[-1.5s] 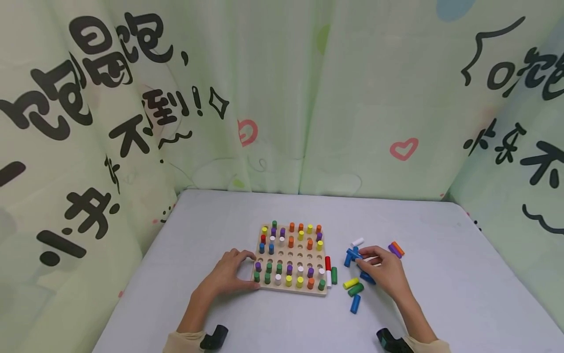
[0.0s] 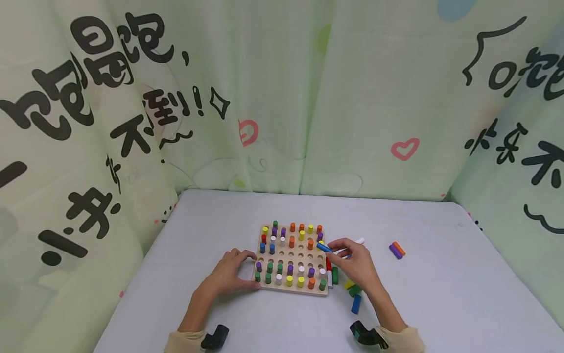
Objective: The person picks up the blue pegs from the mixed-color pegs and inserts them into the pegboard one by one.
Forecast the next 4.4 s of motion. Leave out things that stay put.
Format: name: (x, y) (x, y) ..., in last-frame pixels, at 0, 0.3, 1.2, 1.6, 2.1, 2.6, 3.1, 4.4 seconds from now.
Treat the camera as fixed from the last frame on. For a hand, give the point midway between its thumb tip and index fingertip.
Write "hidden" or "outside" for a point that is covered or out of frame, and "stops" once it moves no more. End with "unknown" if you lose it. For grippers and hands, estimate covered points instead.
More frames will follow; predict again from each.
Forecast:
blue peg: (324, 248) (319, 248) (307, 250) (302, 250) (298, 249) (295, 251) (290, 252) (282, 249)
right hand: (334, 249) (329, 249) (317, 251) (313, 252) (310, 251) (305, 252) (302, 251) (292, 247)

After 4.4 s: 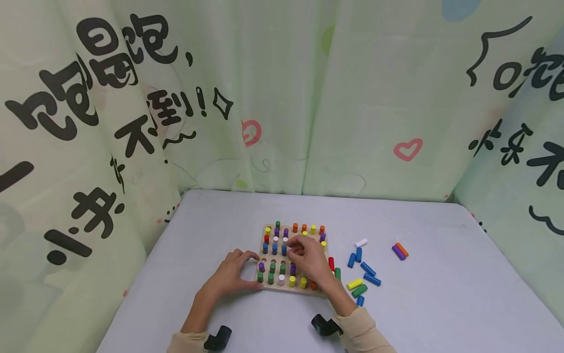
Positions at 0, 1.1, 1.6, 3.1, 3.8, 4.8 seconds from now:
right hand: (294, 247) (303, 255) (311, 258) (344, 267) (358, 271) (382, 278)

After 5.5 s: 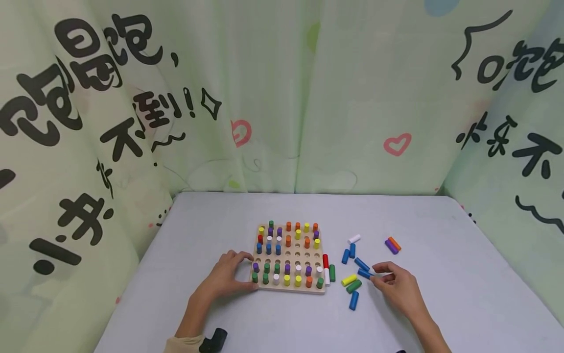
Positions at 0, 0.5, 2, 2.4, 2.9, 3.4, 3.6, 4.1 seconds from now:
blue peg: (365, 275) (365, 274) (364, 273) (359, 267) (349, 265) (337, 262) (334, 261) (323, 258)
right hand: (378, 271) (376, 270) (373, 273) (369, 269) (358, 265) (348, 263) (343, 263) (333, 259)

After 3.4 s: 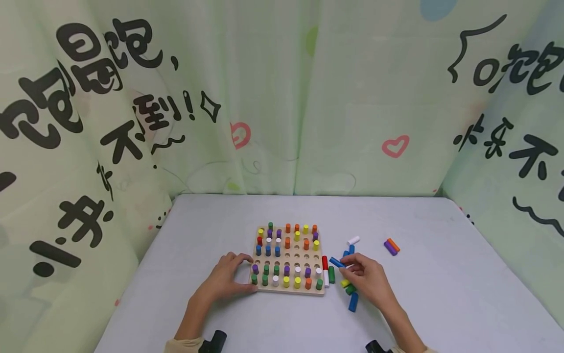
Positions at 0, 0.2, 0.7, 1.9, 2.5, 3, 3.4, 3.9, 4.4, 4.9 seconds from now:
blue peg: (337, 263) (334, 262) (323, 260) (309, 255) (304, 254) (299, 254) (296, 253) (293, 254) stops
right hand: (347, 264) (343, 264) (332, 261) (318, 256) (313, 255) (308, 254) (306, 254) (304, 254) (301, 251) (296, 249)

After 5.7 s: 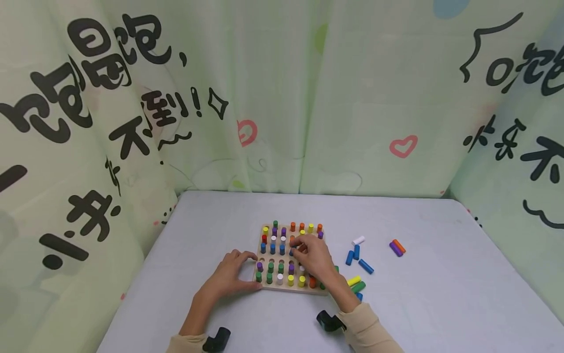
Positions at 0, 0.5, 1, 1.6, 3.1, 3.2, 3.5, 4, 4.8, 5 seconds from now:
right hand: (299, 247) (303, 249) (311, 252) (323, 257) (361, 260) (366, 259) (373, 257) (376, 262) (373, 266) (374, 266)

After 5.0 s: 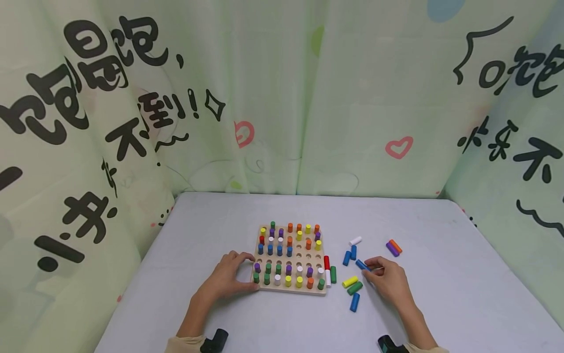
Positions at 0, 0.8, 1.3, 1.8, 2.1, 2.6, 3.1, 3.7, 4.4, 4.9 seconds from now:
blue peg: (362, 266) (356, 259) (348, 259) (337, 257) (329, 258) (320, 257) (313, 257) (305, 255) (302, 253) (300, 251)
right hand: (370, 266) (366, 262) (356, 260) (345, 258) (337, 258) (329, 257) (322, 257) (315, 256) (310, 250) (308, 248)

